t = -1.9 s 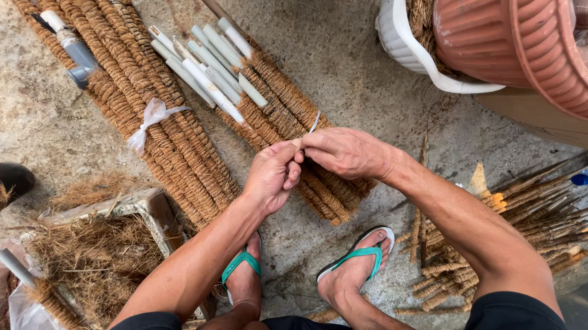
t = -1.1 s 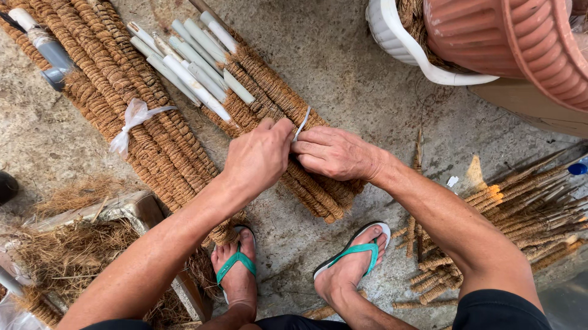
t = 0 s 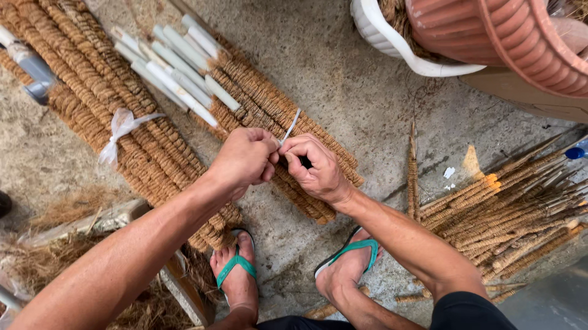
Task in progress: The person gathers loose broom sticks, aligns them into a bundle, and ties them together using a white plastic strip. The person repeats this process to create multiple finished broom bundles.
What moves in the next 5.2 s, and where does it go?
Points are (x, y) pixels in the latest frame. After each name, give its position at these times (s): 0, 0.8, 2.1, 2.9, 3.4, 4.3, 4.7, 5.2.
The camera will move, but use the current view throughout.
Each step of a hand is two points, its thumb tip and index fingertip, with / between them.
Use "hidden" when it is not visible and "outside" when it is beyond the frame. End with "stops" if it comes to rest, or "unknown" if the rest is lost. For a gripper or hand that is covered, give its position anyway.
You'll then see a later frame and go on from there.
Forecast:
bundle of coir-wrapped white pipes: (246, 115) (267, 150) (283, 124) stops
white plastic strip: (287, 134) (295, 179) (279, 149) (275, 150) (275, 149) (276, 149) (275, 150) (286, 147)
left hand: (276, 143)/(277, 153) (287, 182)/(286, 190) (297, 158)/(297, 149) (290, 155)/(294, 155) (287, 153)/(291, 154) (289, 157)/(288, 151) (288, 156)/(287, 151) (291, 150)/(297, 150)
right hand: (286, 156)/(290, 153) (299, 201)/(298, 199) (309, 157)/(299, 148) (297, 154)/(290, 141) (295, 157)/(290, 150) (294, 154)/(290, 145) (293, 154)/(292, 144) (298, 152)/(301, 145)

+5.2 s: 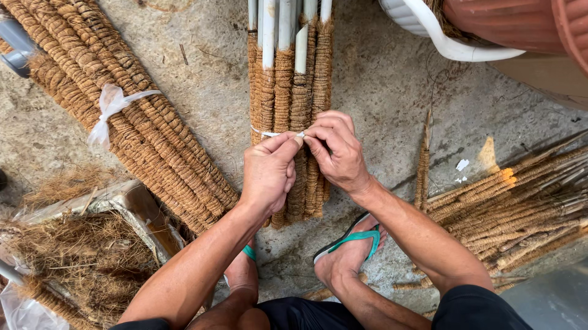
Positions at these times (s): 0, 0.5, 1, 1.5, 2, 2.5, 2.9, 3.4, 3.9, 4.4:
white plastic strip: (292, 134) (298, 136) (299, 137) (299, 138) (285, 138) (279, 137) (272, 135) (298, 133) stops

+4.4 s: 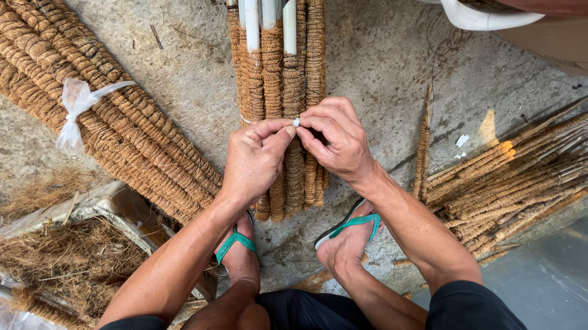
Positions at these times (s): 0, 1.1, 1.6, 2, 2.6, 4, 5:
white plastic strip: (296, 122) (301, 122) (309, 120) (304, 127) (319, 118) (299, 125) (267, 135)
left hand: (291, 129)/(298, 127) (299, 133)/(288, 126) (286, 131)/(294, 111) (283, 131)/(291, 114) (289, 130)/(298, 118) (298, 128)/(306, 134) (296, 146)/(299, 134)
right hand: (300, 129)/(305, 121) (314, 128)/(311, 121) (321, 131)/(317, 124) (321, 151)/(312, 137) (316, 150)/(306, 136) (326, 153)/(305, 136) (309, 137)/(290, 135)

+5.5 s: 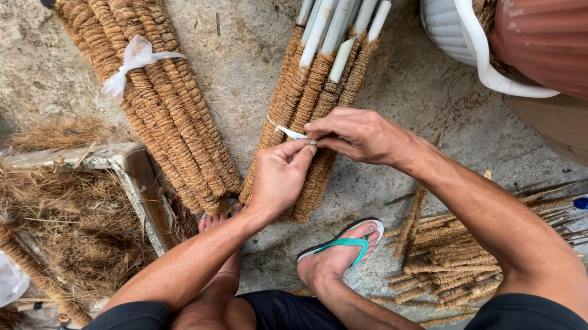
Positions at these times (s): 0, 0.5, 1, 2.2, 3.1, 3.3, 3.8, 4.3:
white plastic strip: (294, 135) (294, 134) (294, 132) (298, 129) (297, 128) (305, 130) stops
right hand: (320, 149)/(308, 127) (318, 147)/(310, 139) (317, 151)/(312, 131) (320, 141)/(324, 132) (324, 137)/(325, 132) (325, 134)/(327, 132) (333, 138)/(334, 135) (335, 138)/(336, 133)

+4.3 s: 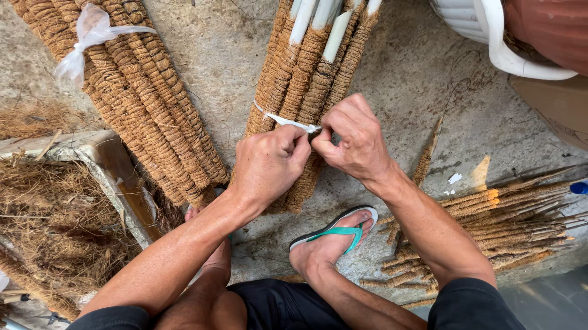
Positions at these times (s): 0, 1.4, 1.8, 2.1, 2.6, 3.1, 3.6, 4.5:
bundle of coir-wrapped white pipes: (306, 93) (306, 91) (319, 99) (315, 100) (183, 13) (294, 136) stops
white plastic strip: (297, 125) (294, 121) (303, 142) (298, 142) (176, 32) outside stops
pair of thin coir-wrapped sticks: (422, 170) (422, 170) (422, 170) (422, 170) (422, 170) (422, 170) (422, 170) (437, 213)
left hand: (306, 137)/(303, 137) (308, 136)/(300, 142) (303, 153)/(288, 124) (295, 144)/(262, 108) (190, 57)/(133, 38) (252, 150)/(218, 85) (320, 207)/(330, 184) (319, 215)/(315, 194)
right hand: (326, 131)/(327, 127) (327, 116)/(327, 114) (352, 118)/(370, 89) (332, 131)/(336, 103) (219, 6)/outside (302, 116)/(315, 83) (490, 243)/(498, 229) (413, 242)/(421, 233)

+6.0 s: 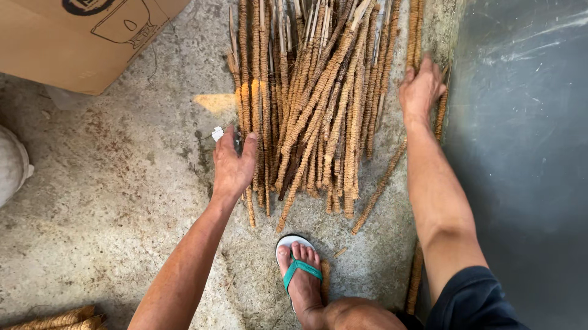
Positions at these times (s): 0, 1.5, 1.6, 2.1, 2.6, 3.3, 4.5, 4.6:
thin coir-wrapped stick: (414, 37) (504, 84) (388, 121) (331, 72) hidden hidden hidden hidden
thin coir-wrapped stick: (390, 168) (390, 168) (390, 168) (390, 168) (399, 156) (366, 131) stops
thin coir-wrapped stick: (440, 119) (440, 119) (440, 119) (440, 119) (440, 119) (440, 119) (447, 124) (459, 119)
left hand: (253, 136)/(230, 125) (270, 144)/(275, 145) (265, 145)/(272, 144) (309, 140)/(289, 110) (309, 157)/(292, 125) (274, 150)/(257, 127) (254, 165)/(242, 146) (253, 164)/(241, 147)
right hand: (410, 77)/(426, 58) (403, 116)/(411, 111) (411, 90)/(413, 80) (352, 65)/(339, 44) (403, 142)/(426, 139) (375, 78)/(377, 64) (441, 135)/(450, 132) (453, 133)/(460, 128)

